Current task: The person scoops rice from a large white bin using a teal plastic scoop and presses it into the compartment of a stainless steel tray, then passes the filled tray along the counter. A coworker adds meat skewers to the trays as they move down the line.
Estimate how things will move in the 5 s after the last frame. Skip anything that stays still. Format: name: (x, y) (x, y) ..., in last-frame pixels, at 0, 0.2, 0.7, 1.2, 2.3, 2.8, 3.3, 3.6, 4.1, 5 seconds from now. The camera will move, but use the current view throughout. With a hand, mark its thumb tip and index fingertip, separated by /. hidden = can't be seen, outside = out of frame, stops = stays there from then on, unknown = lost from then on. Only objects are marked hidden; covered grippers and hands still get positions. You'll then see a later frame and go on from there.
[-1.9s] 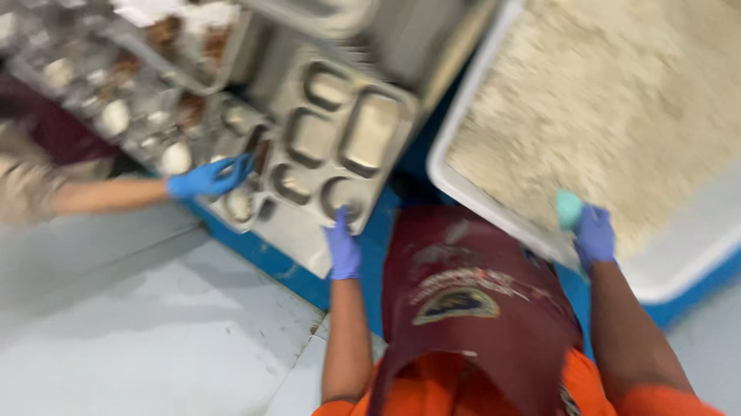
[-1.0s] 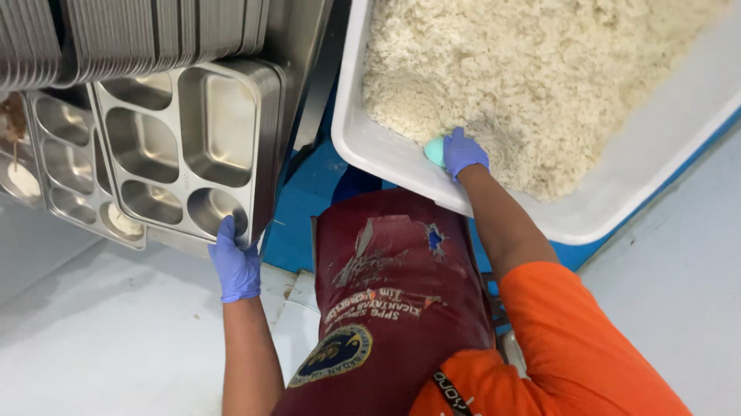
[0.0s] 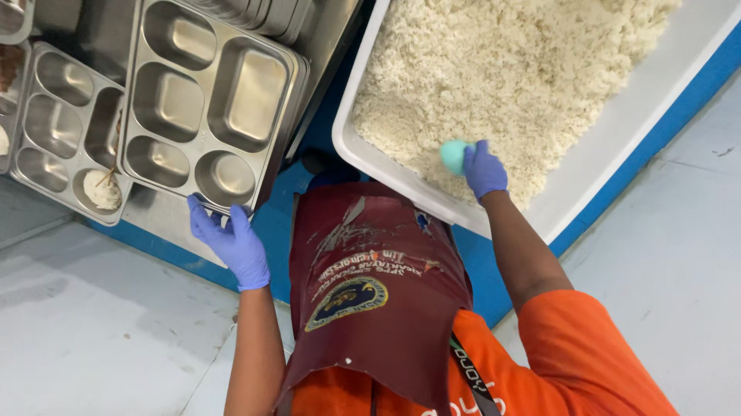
teal plastic scoop: (455, 156) (472, 152) (428, 182) (479, 158) (366, 73) (379, 110) (472, 190) (476, 186) (449, 206) (470, 162)
steel compartment tray: (208, 110) (207, 111) (204, 121) (211, 117) (226, 104) (78, 165) outside stops
left hand: (235, 210)/(194, 200) (232, 202)/(186, 204) (231, 211)/(186, 210) (223, 219)/(205, 209) (201, 173)/(228, 164) (52, 215)/(73, 201) outside (128, 202)/(126, 183) (166, 241)/(183, 226) (182, 198)/(193, 171)
right hand: (469, 144)/(480, 146) (484, 139)/(491, 149) (435, 167)/(446, 171) (479, 162)/(479, 170) (391, 51)/(359, 49) (410, 102)/(391, 106) (489, 192)/(486, 199) (488, 179)/(498, 186) (458, 190)/(465, 192) (475, 148)/(482, 159)

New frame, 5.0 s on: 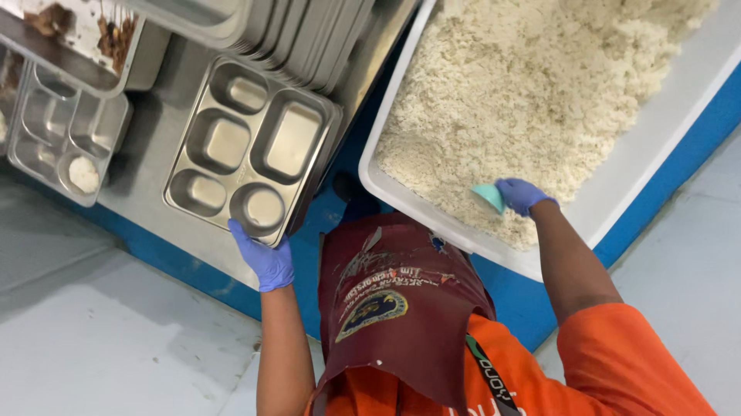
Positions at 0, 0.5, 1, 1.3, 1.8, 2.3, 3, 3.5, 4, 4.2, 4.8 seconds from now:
teal plastic scoop: (489, 196) (521, 211) (472, 229) (491, 228) (308, 172) (402, 117) (484, 206) (442, 199) (475, 196) (464, 179) (466, 191)
steel compartment tray: (249, 150) (233, 152) (231, 153) (240, 153) (256, 143) (201, 173) (151, 169) (123, 163) stops
steel compartment tray: hidden hidden hidden hidden hidden (261, 147) (261, 147) (261, 147) (261, 147) (261, 147) (257, 164)
left hand: (231, 223)/(241, 200) (211, 222)/(222, 198) (215, 226)/(221, 204) (217, 230)/(227, 205) (251, 214)/(260, 189) (200, 242)/(212, 223) (162, 239)/(172, 224) (233, 258)/(231, 243) (223, 248)/(235, 236) (221, 239)/(238, 228) (244, 231)/(246, 215)
right hand: (493, 184)/(500, 193) (535, 200)/(535, 211) (484, 214)/(490, 220) (488, 212)/(496, 228) (310, 160)/(295, 165) (411, 108)/(400, 100) (499, 202)/(502, 209) (448, 187)/(457, 186) (481, 189)/(477, 202) (477, 168)/(470, 177) (476, 180)/(487, 180)

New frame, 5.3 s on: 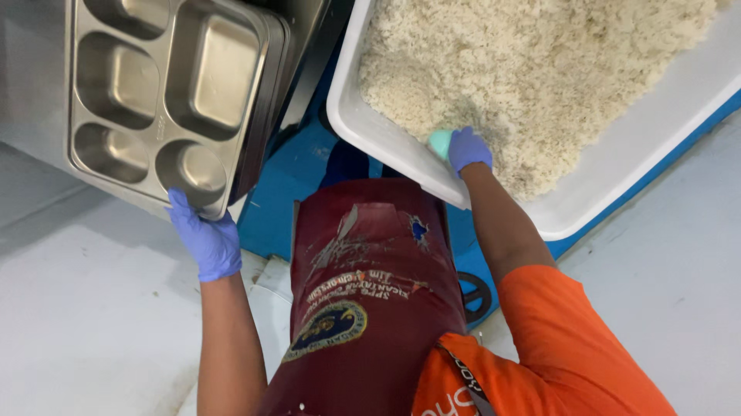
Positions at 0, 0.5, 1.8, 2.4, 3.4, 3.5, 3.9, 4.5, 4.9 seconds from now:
teal plastic scoop: (441, 143) (455, 142) (402, 88) (474, 147) (436, 161) (447, 154) (437, 149) (410, 112) (183, 150)
steel compartment tray: (168, 98) (173, 92) (41, 114) (3, 91) outside stops
steel compartment tray: hidden hidden (148, 95) (148, 95) (148, 95) (148, 95) (148, 95) (169, 84) (164, 76)
left hand: (173, 192)/(175, 172) (186, 188)/(193, 163) (51, 180)/(70, 164) (23, 185)/(53, 168) (162, 217)/(180, 197) (168, 214)/(187, 195) (174, 205)/(185, 193) (184, 168)/(198, 135) (177, 163)/(202, 129)
right hand: (452, 123)/(466, 127) (461, 128)/(461, 146) (431, 84)/(421, 81) (487, 142)/(499, 149) (440, 143)/(444, 158) (454, 136)/(457, 159) (442, 136)/(448, 137) (409, 107)/(392, 98) (188, 115)/(198, 96)

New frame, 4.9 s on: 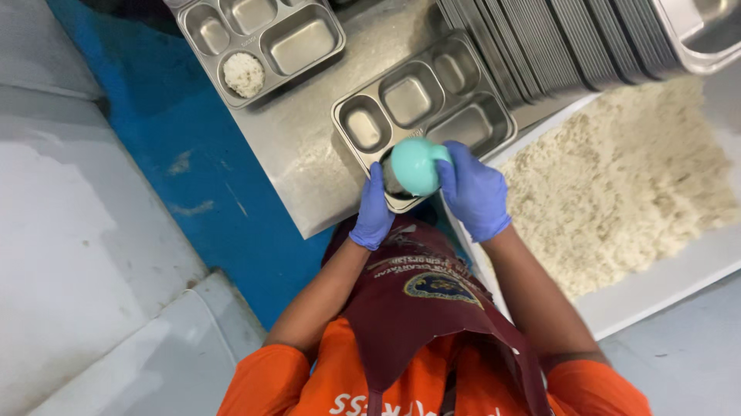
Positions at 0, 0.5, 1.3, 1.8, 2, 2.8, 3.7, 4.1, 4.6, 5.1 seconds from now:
teal plastic scoop: (417, 166) (478, 203) (458, 181) (463, 178) (464, 178) (513, 263) (486, 289) (529, 247) (415, 164) (524, 208)
steel compartment tray: (423, 118) (312, 125) (301, 117) (304, 111) (301, 98) (261, 29) stops
steel compartment tray: hidden (422, 121) (422, 121) (422, 121) (422, 121) (422, 121) (422, 121) (417, 120) (421, 118) (323, 127)
left hand: (373, 165)/(397, 155) (254, 161)/(274, 155) (242, 140)/(258, 142) (245, 134)/(257, 136) (244, 122)/(258, 121) (242, 133)/(232, 115) (294, 171)/(308, 169) (329, 172)/(346, 153) (371, 168)/(385, 154) (270, 170)/(284, 164)
right hand: (459, 155)/(458, 147) (518, 185)/(489, 184) (493, 167)/(469, 167) (484, 164)/(471, 166) (497, 160)/(470, 165) (529, 263)/(526, 272) (494, 277)/(491, 294) (538, 242)/(525, 244) (453, 157)/(452, 144) (565, 196)/(530, 187)

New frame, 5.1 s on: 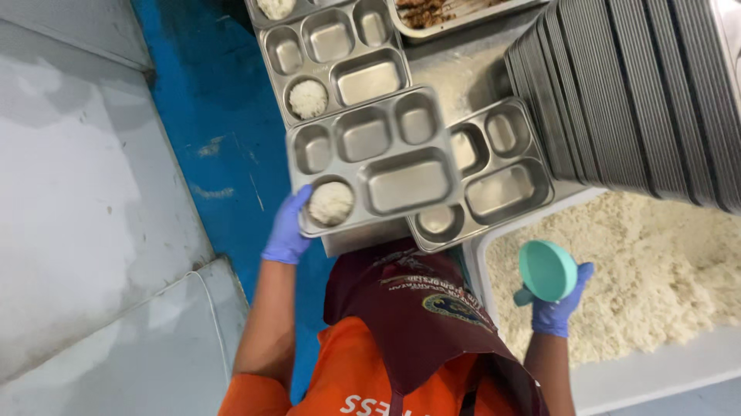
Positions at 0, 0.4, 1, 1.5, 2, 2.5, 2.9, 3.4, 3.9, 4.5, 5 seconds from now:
teal plastic scoop: (546, 270) (501, 242) (488, 230) (492, 229) (494, 226) (495, 226) (493, 226) (493, 226) (495, 226) (493, 224) (485, 225)
steel compartment tray: (373, 162) (347, 146) (349, 142) (352, 140) (355, 138) (355, 137) (357, 137) (356, 136) (356, 136) (354, 124) (334, 72)
left hand: (309, 189)/(322, 184) (283, 166)/(295, 164) (285, 161)/(296, 161) (289, 160)/(302, 160) (294, 157)/(306, 157) (295, 157)/(308, 156) (295, 157)/(308, 156) (296, 156)/(309, 153) (296, 157)/(309, 155) (294, 138)/(307, 136) (287, 123)/(269, 115)
right hand: (590, 268)/(556, 251) (545, 235)/(513, 227) (527, 222)/(501, 216) (528, 216)/(501, 212) (531, 210)/(502, 209) (530, 210)/(501, 209) (529, 209)/(500, 209) (520, 208)/(500, 208) (505, 212)/(505, 208) (499, 213)/(505, 208) (526, 223)/(503, 213)

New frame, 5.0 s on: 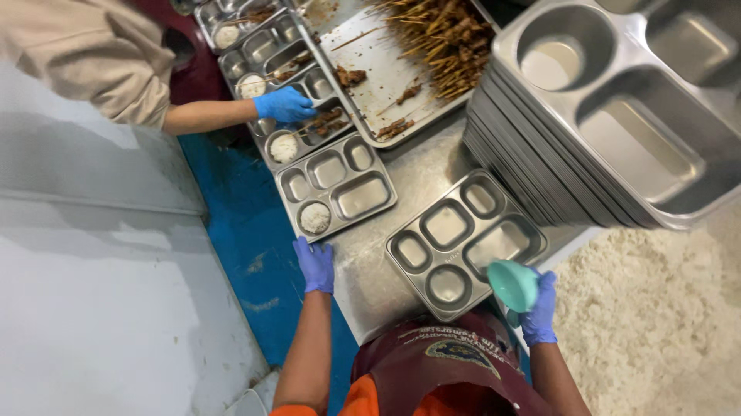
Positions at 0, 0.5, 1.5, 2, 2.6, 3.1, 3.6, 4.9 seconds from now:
teal plastic scoop: (512, 285) (602, 402) (559, 398) (537, 372) (603, 383) (635, 364) (624, 344) (507, 336)
steel compartment tray: (336, 187) (322, 178) stops
steel compartment tray: (465, 244) (465, 244) (456, 252) (458, 252) (453, 235) (453, 233) (455, 234) (350, 221)
left hand: (307, 235)/(293, 231) (370, 289)/(364, 272) (354, 298)/(367, 290) (382, 297)/(389, 284) (413, 293)/(409, 274) (413, 287)/(415, 274) (422, 283)/(425, 265) (300, 245)/(313, 241)
right hand: (552, 275)/(526, 270) (625, 408)/(621, 415) (568, 380)/(563, 397) (547, 364)/(549, 366) (602, 381)/(588, 382) (624, 355)/(600, 350) (613, 326)/(589, 320) (536, 311)/(508, 302)

